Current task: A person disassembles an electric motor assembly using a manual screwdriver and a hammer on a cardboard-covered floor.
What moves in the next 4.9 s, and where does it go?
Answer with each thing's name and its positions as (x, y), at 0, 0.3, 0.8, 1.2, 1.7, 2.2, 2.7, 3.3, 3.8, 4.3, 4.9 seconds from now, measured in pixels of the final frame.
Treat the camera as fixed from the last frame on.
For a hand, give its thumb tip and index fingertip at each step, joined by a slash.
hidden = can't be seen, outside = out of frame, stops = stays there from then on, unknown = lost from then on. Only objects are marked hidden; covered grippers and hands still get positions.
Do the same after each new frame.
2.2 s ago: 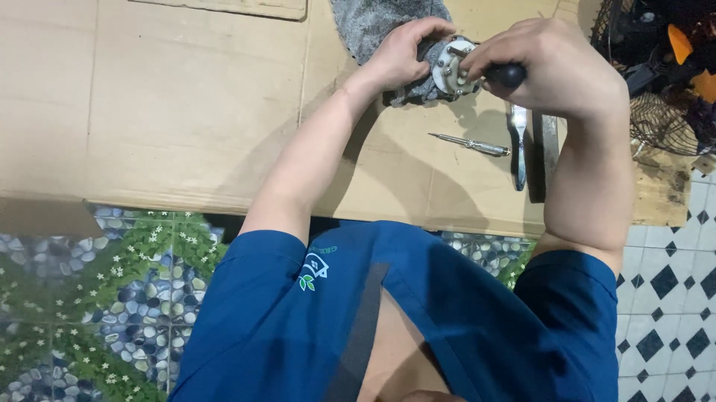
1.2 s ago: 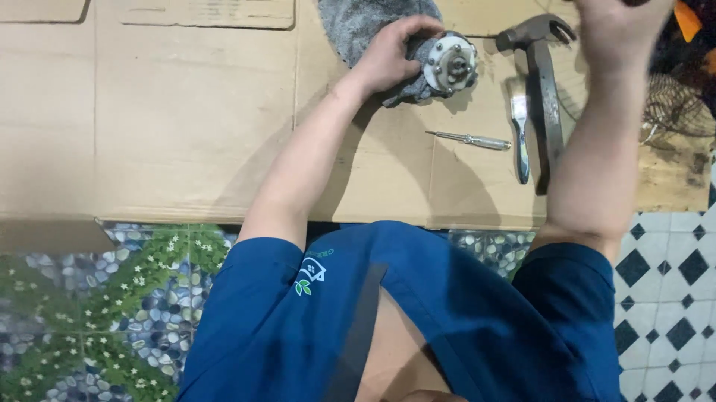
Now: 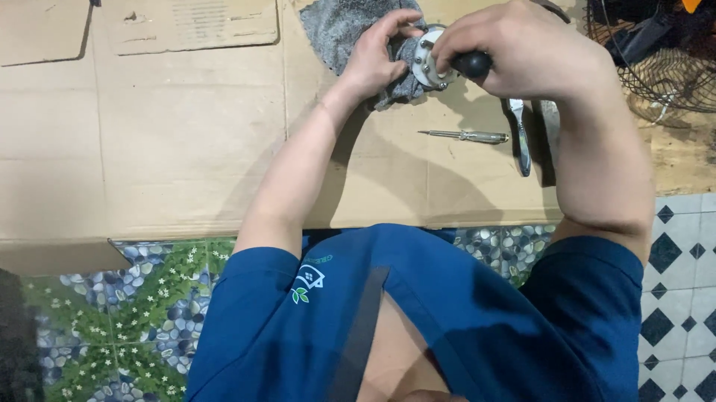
black-handled screwdriver: (469, 65) (455, 16) (445, 56) (443, 47) (442, 42) (473, 94) (497, 137) (510, 90) (470, 47) (457, 49) (456, 51)
motor assembly with white round cap: (431, 59) (435, 58) (424, 57) (421, 55) (422, 56) (428, 59) (426, 43) (430, 46) (425, 63) stops
left hand: (396, 69)/(417, 16) (398, 65)/(416, 17) (393, 63)/(413, 16) (393, 62)/(410, 15) (392, 63)/(411, 17) (392, 64)/(411, 20) (396, 53)/(400, 22) (397, 58)/(401, 21) (392, 73)/(404, 31) (395, 71)/(405, 32) (393, 67)/(402, 27)
right hand: (490, 69)/(446, 60) (434, 39)/(448, 12) (443, 69)/(430, 52) (437, 67)/(432, 37) (424, 51)/(441, 26) unknown

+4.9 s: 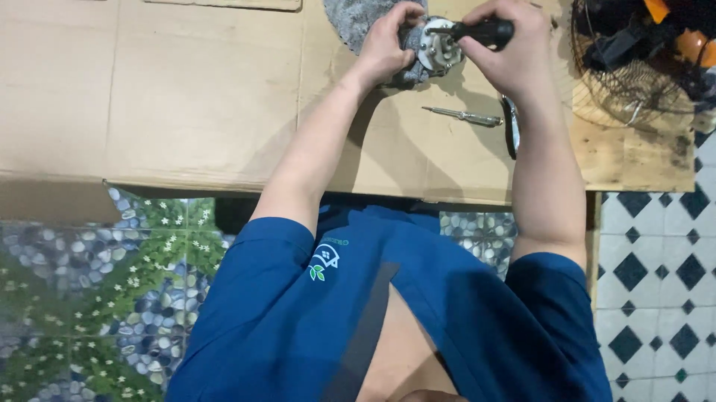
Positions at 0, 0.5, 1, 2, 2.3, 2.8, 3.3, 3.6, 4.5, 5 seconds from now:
black-handled screwdriver: (479, 31) (472, 18) (484, 24) (466, 19) (451, 21) (467, 18) (463, 24) (472, 30) (462, 32) (470, 33)
left hand: (405, 52)/(420, 12) (402, 56)/(417, 19) (404, 60)/(422, 26) (407, 56)/(427, 24) (407, 55)/(425, 22) (407, 57)/(425, 24) (408, 60)/(426, 26) (407, 59)/(425, 26) stops
right hand: (469, 41)/(471, 20) (455, 27)/(469, 12) (475, 34)/(477, 19) (498, 19)/(481, 10) (480, 15)/(466, 16) (462, 29)/outside (475, 27)/(485, 12) (463, 28)/(497, 14) (462, 40)/(473, 22) (493, 24)/(483, 18)

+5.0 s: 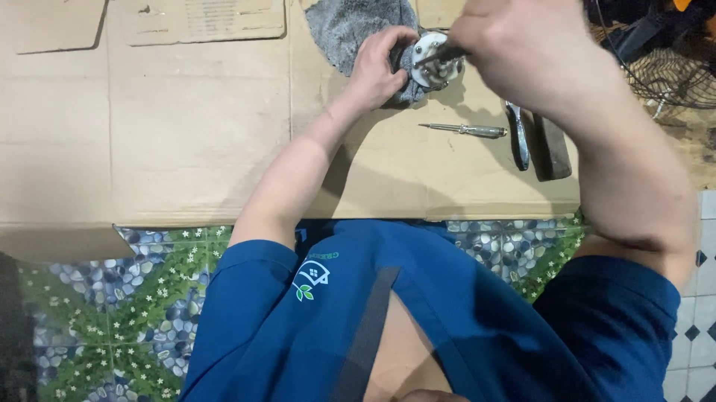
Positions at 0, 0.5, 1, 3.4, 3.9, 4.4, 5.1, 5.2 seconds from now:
black-handled screwdriver: (447, 51) (479, 71) (472, 66) hidden hidden hidden (483, 69) (483, 69)
left hand: (397, 70)/(414, 39) (397, 71)/(412, 38) (396, 70)/(412, 37) (403, 68)/(416, 39) (404, 74)/(422, 33) (399, 65)/(407, 25) (399, 68)/(406, 36) (398, 69)/(407, 38)
right hand: (472, 41)/(461, 35) (496, 75)/(511, 54) (500, 66)/(496, 51) unknown

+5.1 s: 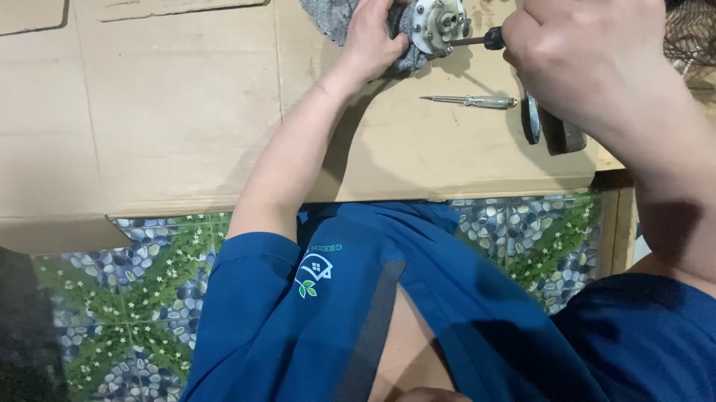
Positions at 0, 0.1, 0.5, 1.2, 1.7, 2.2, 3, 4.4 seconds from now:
black-handled screwdriver: (492, 39) (492, 39) (482, 58) (491, 65) (485, 48) (513, 22) (522, 25) hidden
right hand: (531, 32)/(534, 33) (530, 34)/(534, 34) (518, 49)/(522, 62) (497, 68)/(527, 68) (528, 47)/(521, 41) (539, 23)/(551, 17) (547, 14)/(563, 11) unknown

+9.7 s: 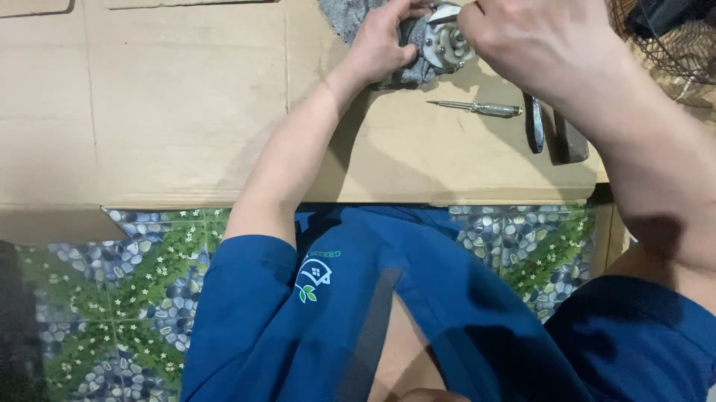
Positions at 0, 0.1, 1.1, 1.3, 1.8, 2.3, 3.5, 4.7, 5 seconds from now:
black-handled screwdriver: (450, 19) (450, 21) (459, 26) (461, 27) (438, 37) (436, 36) (436, 38) (447, 29) (453, 29)
left hand: (408, 47)/outside (409, 48)/(429, 3) (404, 50)/outside (406, 46)/outside (410, 41)/(423, 4) (409, 39)/outside (405, 45)/outside stops

